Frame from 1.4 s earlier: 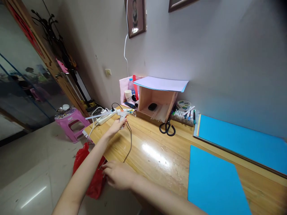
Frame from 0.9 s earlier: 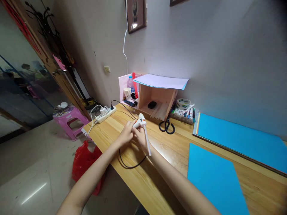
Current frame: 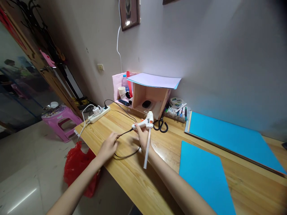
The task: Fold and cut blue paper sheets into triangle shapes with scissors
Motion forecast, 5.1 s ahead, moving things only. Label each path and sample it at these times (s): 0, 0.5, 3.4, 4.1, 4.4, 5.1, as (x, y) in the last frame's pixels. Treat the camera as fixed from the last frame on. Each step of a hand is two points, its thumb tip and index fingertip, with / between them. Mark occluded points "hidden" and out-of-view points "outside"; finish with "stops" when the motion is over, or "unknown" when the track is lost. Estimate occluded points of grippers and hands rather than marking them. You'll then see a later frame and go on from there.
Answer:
white hot glue gun: (148, 122) (131, 124) (135, 120) stops
blue paper sheet: (204, 177) (204, 177) (204, 177) (204, 173) (207, 173) (209, 170)
left hand: (117, 141)/(123, 134) (90, 138)/(91, 135) unknown
right hand: (138, 124)/(137, 122) (126, 130)/(130, 127) (271, 209)/(260, 196) (266, 198)/(253, 185) (272, 201)/(252, 184) (271, 202)/(255, 182)

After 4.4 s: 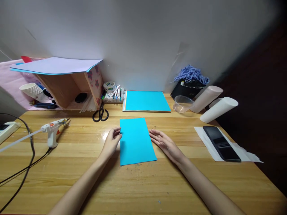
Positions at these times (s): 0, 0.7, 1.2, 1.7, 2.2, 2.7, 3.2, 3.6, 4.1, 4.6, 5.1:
blue paper sheet: (136, 140) (137, 136) (139, 131) (140, 131) (144, 132) (143, 133) (140, 136) (137, 138) (136, 140) (136, 140) (137, 138)
left hand: (122, 134)/(121, 129) (125, 136)/(123, 127) (126, 127)/(123, 121) (126, 129)/(126, 124) (129, 130)/(127, 119) (134, 137)/(134, 125) (134, 137)/(134, 127) (127, 132)/(130, 125) (130, 133)/(131, 125) (130, 134)/(132, 125) (132, 137)/(135, 127)
right hand: (159, 136)/(153, 131) (159, 136)/(154, 129) (152, 125)/(150, 120) (151, 125)/(154, 122) (154, 124)/(153, 122) (153, 127)/(153, 121) (150, 134)/(140, 129) (147, 140)/(137, 135) (142, 142)/(134, 138) (142, 142)/(134, 138) (145, 136)/(139, 134)

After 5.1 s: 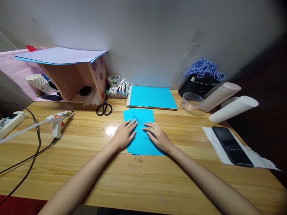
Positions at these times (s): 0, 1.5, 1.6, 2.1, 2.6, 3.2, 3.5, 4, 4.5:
blue paper sheet: (141, 134) (137, 144) (137, 146) (136, 150) (135, 148) (135, 149) (134, 149) (132, 148) (132, 148)
left hand: (136, 132)/(139, 123) (133, 126)/(131, 134) (134, 129)/(130, 135) (136, 137)/(126, 138) (135, 134)/(127, 138) (135, 135)/(128, 140) (134, 135)/(128, 139) (133, 134)/(132, 136) (133, 134)/(133, 132)
right hand: (149, 133)/(143, 130) (151, 135)/(146, 133) (151, 133)/(146, 133) (151, 127)/(151, 128) (153, 125)/(156, 129) (154, 124)/(152, 124) (155, 123)/(151, 121) (154, 124)/(152, 123) (154, 124)/(155, 122)

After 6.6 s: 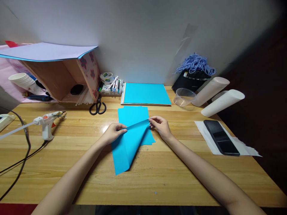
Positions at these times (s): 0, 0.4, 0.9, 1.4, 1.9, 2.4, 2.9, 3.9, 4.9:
blue paper sheet: (127, 144) (127, 144) (127, 144) (127, 144) (130, 143) (132, 140) (134, 138) (137, 143) (134, 133)
left hand: (127, 130)/(127, 130) (127, 130)/(127, 130) (128, 130)/(128, 130) (128, 131)/(128, 130) (128, 130)/(128, 128) (130, 128)/(128, 127) (130, 128)/(128, 127) (130, 129)/(125, 132) (114, 115)/(116, 119)
right hand: (150, 120)/(149, 120) (151, 119)/(149, 120) (151, 118)/(152, 122) (149, 120)/(148, 122) (146, 122)/(147, 125) (143, 126)/(147, 130) (142, 128)/(148, 133) (142, 132)/(145, 136) (148, 121)/(146, 122)

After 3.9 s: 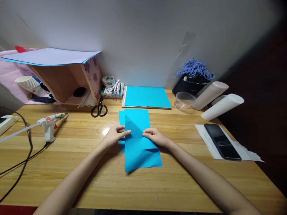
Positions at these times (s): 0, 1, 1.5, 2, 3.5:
blue paper sheet: (138, 145) (135, 135) (133, 140) (134, 152) (132, 141)
left hand: (131, 132)/(126, 134) (115, 117)/(117, 121) (125, 127)/(128, 121) (137, 138)/(138, 138) (123, 126)/(123, 127)
right hand: (143, 134)/(145, 138) (148, 124)/(147, 124) (147, 128)/(146, 128) (143, 137)/(141, 137) (148, 130)/(148, 133)

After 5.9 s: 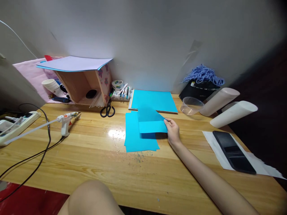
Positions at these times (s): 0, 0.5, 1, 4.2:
blue paper sheet: (150, 121) (150, 122) (178, 113) (182, 118)
right hand: (165, 121)/(164, 120) (165, 121)/(165, 120) (193, 119)/(195, 116) (160, 123)/(158, 118)

